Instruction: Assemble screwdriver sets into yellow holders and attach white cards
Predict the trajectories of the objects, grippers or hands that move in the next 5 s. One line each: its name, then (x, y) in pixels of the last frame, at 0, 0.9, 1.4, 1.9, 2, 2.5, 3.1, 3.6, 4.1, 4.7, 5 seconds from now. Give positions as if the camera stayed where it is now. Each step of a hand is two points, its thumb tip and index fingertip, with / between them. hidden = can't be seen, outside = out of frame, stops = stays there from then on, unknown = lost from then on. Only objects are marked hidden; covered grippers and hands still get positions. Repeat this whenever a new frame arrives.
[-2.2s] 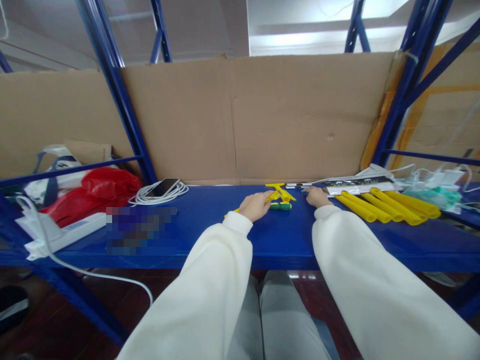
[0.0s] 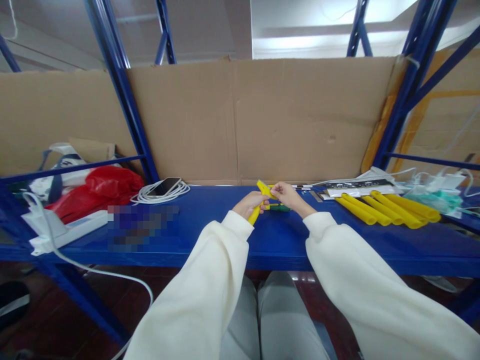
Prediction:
green and yellow screwdriver: (276, 207) (276, 207) (276, 207) (276, 207) (276, 207) (276, 207) (273, 200) (285, 184) stops
right hand: (269, 192)/(273, 192) (273, 192)/(270, 192) (270, 193)/(271, 193) (271, 193)/(272, 194) (272, 193)/(273, 194) (271, 190)/(274, 187) (276, 203)/(281, 199) (290, 170)/(294, 176) stops

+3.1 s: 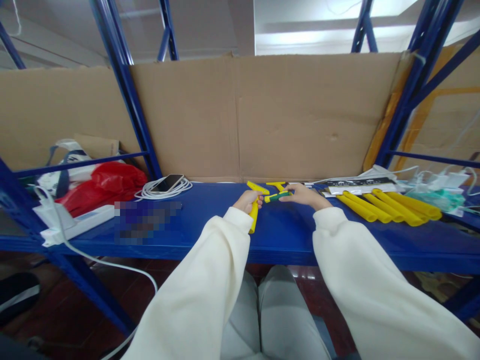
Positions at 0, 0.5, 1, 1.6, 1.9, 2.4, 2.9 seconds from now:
green and yellow screwdriver: (275, 197) (287, 180) stops
right hand: (277, 200)/(282, 196) (292, 167)/(295, 174) (291, 167)/(295, 175) (290, 169)/(295, 175) (291, 166)/(292, 173) (291, 166)/(297, 174) (292, 166)/(298, 174)

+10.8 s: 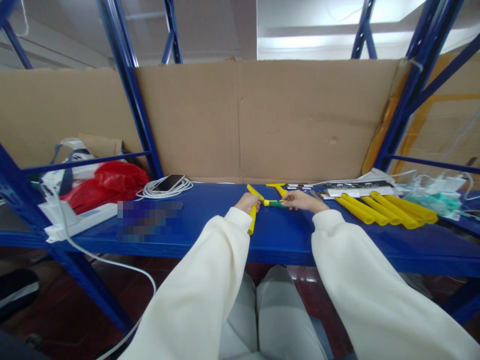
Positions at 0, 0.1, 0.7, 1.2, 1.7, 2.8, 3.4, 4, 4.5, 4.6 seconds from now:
yellow T-shaped scraper holder: (253, 207) (254, 207) (264, 194) (269, 203) (267, 199) (266, 193) (265, 189) (269, 193) (263, 199) (264, 199)
left hand: (262, 198)/(263, 199) (261, 198)/(264, 199) (263, 197)/(271, 183) (268, 209)/(279, 200) (265, 203)/(274, 195) (262, 198)/(272, 188) (262, 194)/(271, 184) (261, 202)/(276, 187) (269, 193)/(265, 174) (272, 195)/(264, 176)
right hand: (277, 207)/(282, 204) (277, 206)/(281, 204) (310, 197)/(305, 191) (304, 194)/(300, 194) (285, 188)/(288, 191) (273, 191)/(276, 192) (273, 186)/(276, 189) (278, 185)/(280, 190) (311, 193)/(308, 185) (311, 195)/(308, 188)

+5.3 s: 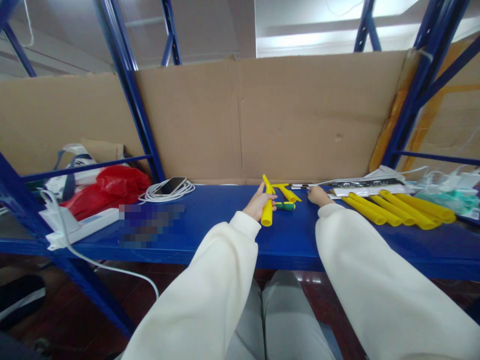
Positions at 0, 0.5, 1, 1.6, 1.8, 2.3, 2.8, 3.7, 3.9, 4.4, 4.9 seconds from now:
green and yellow screwdriver: (283, 206) (283, 206) (283, 206) (283, 206) (283, 206) (281, 194) (296, 178) stops
left hand: (276, 198)/(265, 180) (280, 202)/(271, 183) (282, 205)/(278, 185) (283, 204)/(277, 183) (279, 200)/(272, 181) (272, 196)/(259, 181) (274, 202)/(266, 186) stops
right hand: (310, 195)/(308, 194) (309, 198)/(304, 200) (280, 186)/(285, 183) (278, 183)/(284, 182) (279, 185)/(282, 188) (280, 197)/(283, 195) (300, 165)/(304, 173) (299, 164)/(304, 173) (299, 165)/(304, 175) (306, 161)/(304, 174) (304, 164)/(305, 172)

